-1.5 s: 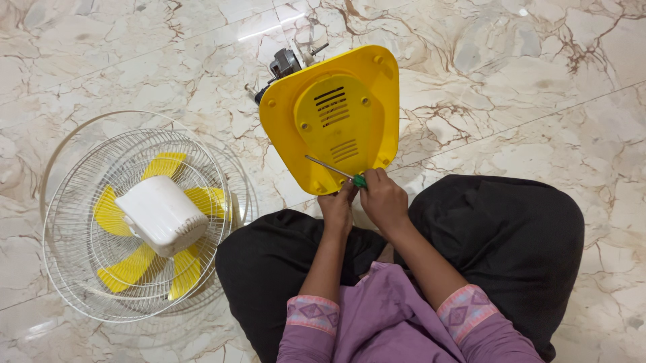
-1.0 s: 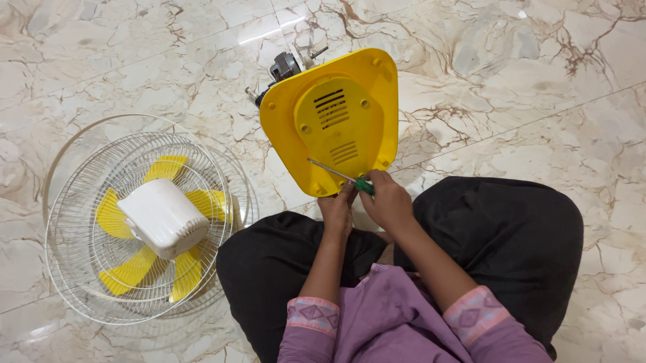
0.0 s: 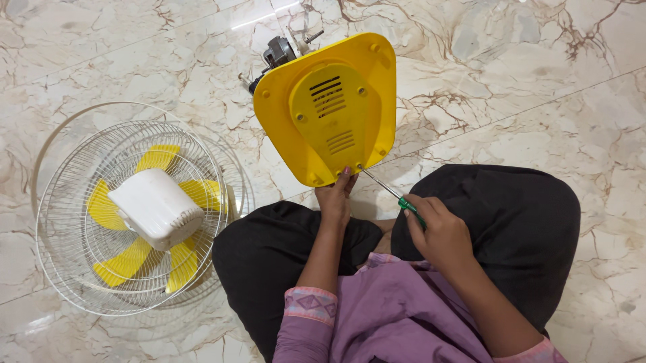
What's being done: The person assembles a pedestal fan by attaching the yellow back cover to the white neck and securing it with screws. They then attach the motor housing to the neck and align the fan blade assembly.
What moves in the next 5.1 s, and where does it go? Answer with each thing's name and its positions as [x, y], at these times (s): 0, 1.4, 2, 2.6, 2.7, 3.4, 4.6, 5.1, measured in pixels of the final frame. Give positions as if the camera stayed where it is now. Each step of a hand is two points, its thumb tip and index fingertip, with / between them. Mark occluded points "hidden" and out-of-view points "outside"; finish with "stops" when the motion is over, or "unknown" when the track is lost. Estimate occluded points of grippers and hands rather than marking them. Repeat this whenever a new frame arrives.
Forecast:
fan stand with yellow base and motor: [327, 105] [331, 107] [335, 107] [353, 108] [358, 110] [350, 110] [325, 112] [315, 115]
green-handled screwdriver: [398, 199] [391, 204] [392, 207] [395, 199] [394, 200] [397, 201] [393, 203] [386, 214]
right hand: [408, 212]/[407, 197] [403, 207]/[399, 202] [398, 218]/[404, 205] [397, 205]/[403, 208] [401, 198]/[400, 216] [401, 212]/[412, 210] [394, 210]/[401, 212] [396, 210]/[384, 220]

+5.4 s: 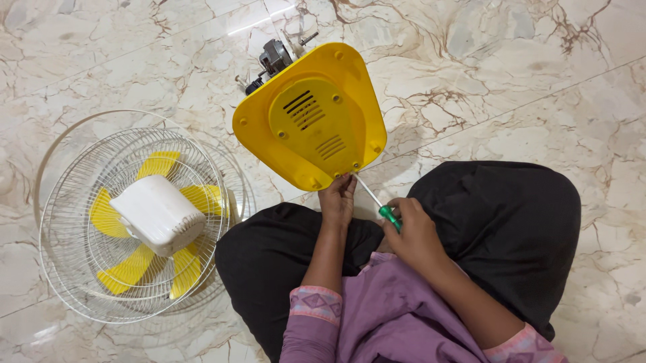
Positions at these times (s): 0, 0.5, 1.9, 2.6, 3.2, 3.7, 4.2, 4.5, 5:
fan stand with yellow base and motor: [311, 115] [310, 113] [324, 114] [326, 116] [325, 117] [327, 117] [328, 116] [328, 116] [322, 117]
right hand: [387, 219]/[391, 205] [396, 210]/[398, 197] [396, 204]/[385, 209] [381, 218]/[382, 207] [380, 211]/[381, 205] [391, 203]/[380, 210] [393, 215]/[397, 203] [386, 210]/[385, 211] [387, 211]/[384, 208]

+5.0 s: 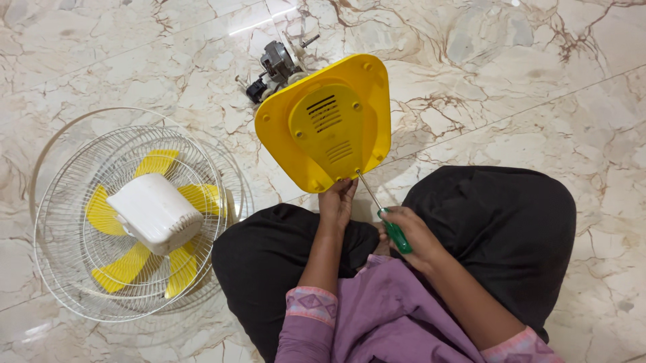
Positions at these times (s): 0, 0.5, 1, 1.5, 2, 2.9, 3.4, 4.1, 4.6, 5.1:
green-handled screwdriver: [383, 212] [385, 206] [386, 208] [385, 208] [386, 205] [380, 211] [390, 203] [384, 209] [392, 199] [388, 206]
right hand: [387, 215]/[383, 212] [389, 222]/[392, 210] [395, 210]/[388, 213] [388, 224]/[393, 208] [391, 214]/[394, 203] [386, 215]/[382, 218] [392, 214]/[399, 208] [389, 209]/[389, 215] [395, 210]/[401, 203] [398, 208]/[385, 211]

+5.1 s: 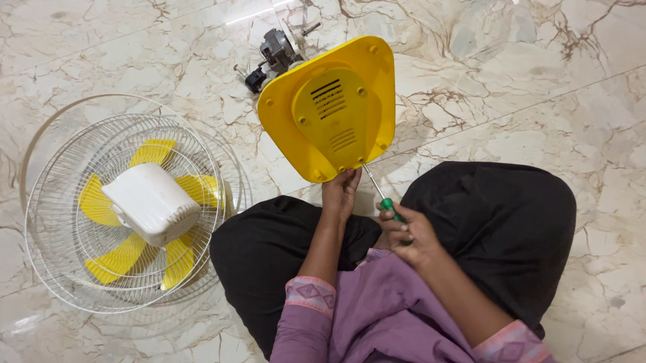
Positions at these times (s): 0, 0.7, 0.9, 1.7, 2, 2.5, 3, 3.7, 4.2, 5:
right hand: [395, 203]/[382, 207] [396, 210]/[400, 197] [392, 203]/[395, 194] [385, 203]/[378, 209] [392, 214]/[394, 202] [399, 207]/[401, 193] [397, 208]/[399, 195] [396, 207]/[401, 197] [397, 196]/[394, 203] [387, 201]/[383, 205]

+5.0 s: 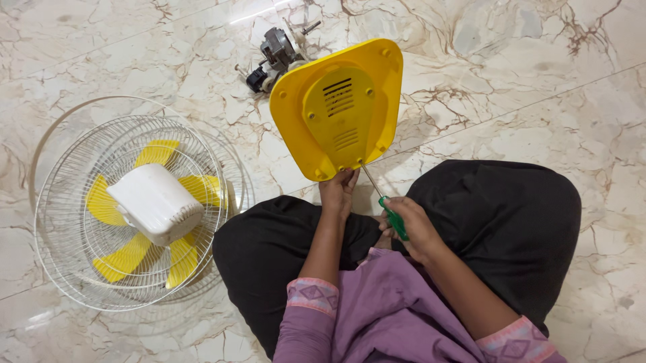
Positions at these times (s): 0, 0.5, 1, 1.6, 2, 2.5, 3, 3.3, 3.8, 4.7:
fan stand with yellow base and motor: [337, 106] [339, 108] [352, 109] [339, 108] [340, 106] [351, 109] [349, 109] [350, 109] [341, 109] [318, 108]
right hand: [389, 201]/[385, 206] [386, 205]/[390, 193] [395, 196]/[390, 202] [391, 208]/[401, 193] [390, 202]/[400, 198] [396, 189]/[388, 201] [389, 198]/[377, 209] [394, 206]/[396, 190] [399, 193]/[394, 197] [380, 217]/[393, 199]

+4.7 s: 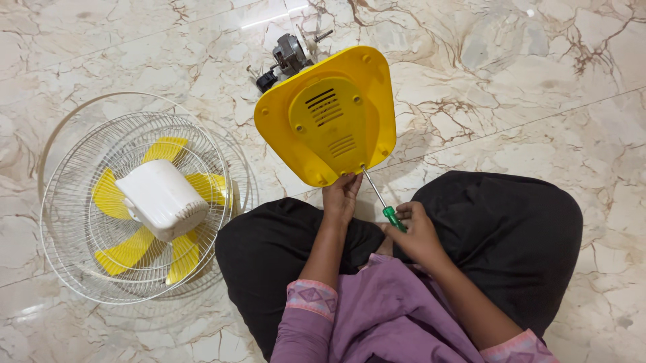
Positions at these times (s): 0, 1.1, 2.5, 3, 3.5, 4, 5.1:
fan stand with yellow base and motor: [326, 113] [327, 112] [354, 115] [354, 116] [362, 117] [360, 119] [403, 97]
green-handled screwdriver: [386, 207] [391, 200] [391, 202] [391, 205] [435, 183] [464, 119] [472, 120]
left hand: [349, 174]/[344, 167] [349, 174]/[345, 166] [354, 177]/[348, 168] [352, 178]/[346, 170] [351, 177]/[346, 168] [356, 175]/[345, 153] [405, 209]/[416, 186]
right hand: [383, 223]/[397, 206] [397, 213]/[401, 202] [397, 213]/[402, 207] [403, 211]/[400, 213] [438, 192]/[447, 185] [477, 135]/[467, 122] [422, 105]/[428, 86]

